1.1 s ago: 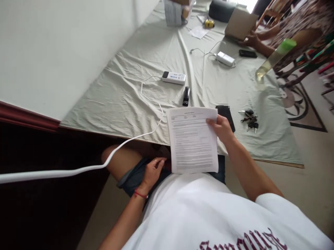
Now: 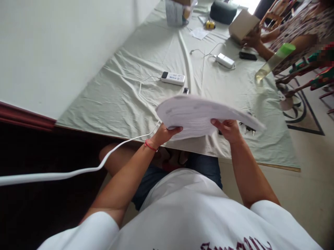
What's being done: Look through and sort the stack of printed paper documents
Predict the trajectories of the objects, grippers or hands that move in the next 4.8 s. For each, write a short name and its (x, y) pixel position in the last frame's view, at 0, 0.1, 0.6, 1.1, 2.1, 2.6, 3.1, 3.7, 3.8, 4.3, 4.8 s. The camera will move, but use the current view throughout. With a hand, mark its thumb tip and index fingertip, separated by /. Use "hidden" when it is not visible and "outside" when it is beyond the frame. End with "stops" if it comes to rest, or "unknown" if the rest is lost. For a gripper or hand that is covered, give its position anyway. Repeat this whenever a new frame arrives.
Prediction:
stack of printed paper documents: (201, 118) (200, 112) (197, 136) (196, 136) (192, 140) (193, 140) (193, 141) (193, 142) (193, 142) (192, 145) (192, 146)
left hand: (184, 128)/(181, 122) (184, 130)/(181, 122) (180, 122)/(182, 124) (176, 122)/(178, 122) (171, 113)/(174, 114) (168, 114)/(170, 122) (166, 115)/(170, 119) (167, 115)/(171, 120) (167, 115)/(171, 120) (169, 114)/(168, 106) (168, 111)/(171, 116)
right hand: (212, 121)/(211, 118) (213, 121)/(211, 121) (208, 135)/(206, 134) (208, 135)/(205, 132) (209, 117)/(210, 123) (210, 117)/(207, 122) (210, 117)/(207, 122) (209, 117)/(206, 121) (209, 117)/(206, 121) (206, 120)/(201, 123) (206, 118)/(206, 125)

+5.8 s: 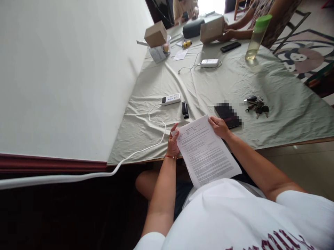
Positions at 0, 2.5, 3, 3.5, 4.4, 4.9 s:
stack of printed paper documents: (206, 151) (201, 145) (203, 138) (203, 135) (202, 139) (200, 147)
left hand: (179, 130)/(178, 125) (183, 129)/(178, 131) (184, 125)/(179, 127) (183, 124)/(183, 129) (182, 124)/(186, 129) (179, 133)/(181, 138)

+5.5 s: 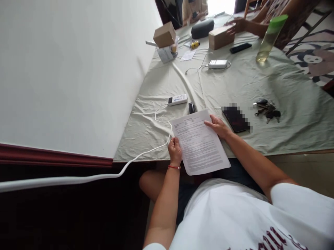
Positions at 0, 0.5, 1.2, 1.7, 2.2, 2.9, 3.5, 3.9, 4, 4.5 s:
stack of printed paper documents: (200, 142) (203, 134) (197, 131) (197, 131) (197, 131) (198, 133) (198, 133) (199, 133) (198, 133) (200, 130)
left hand: (177, 136)/(179, 140) (184, 137)/(185, 140) (180, 135)/(182, 138) (180, 135)/(182, 138) (180, 135)/(182, 138) (181, 135)/(182, 137) (181, 135)/(181, 138) (178, 136)/(179, 140) (179, 137)/(179, 140) (179, 136)/(174, 134)
right hand: (205, 121)/(203, 119) (211, 117)/(209, 118) (210, 118)/(209, 120) (209, 119)/(209, 121) (209, 118)/(209, 121) (208, 119)/(208, 121) (208, 119)/(208, 121) (207, 122)/(208, 121) (207, 122)/(207, 121) (212, 117)/(214, 118)

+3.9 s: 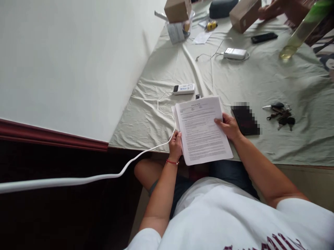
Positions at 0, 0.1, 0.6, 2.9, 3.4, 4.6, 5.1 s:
left hand: (181, 132)/(181, 136) (182, 132)/(181, 135) (181, 131)/(176, 128) unknown
right hand: (214, 120)/(214, 120) (214, 120)/(214, 119) (220, 116)/(222, 117) (219, 119)/(217, 118) (220, 118)/(220, 119) (223, 116)/(225, 117) (223, 115)/(225, 116)

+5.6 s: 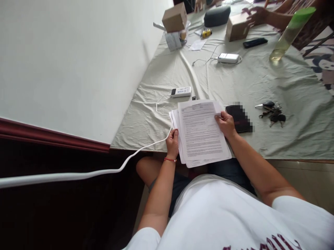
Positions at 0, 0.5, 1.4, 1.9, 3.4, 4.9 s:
left hand: (177, 130)/(178, 131) (180, 131)/(180, 132) (180, 132)/(178, 132) (179, 131)/(177, 132) (181, 131)/(178, 131) (180, 131)/(172, 126)

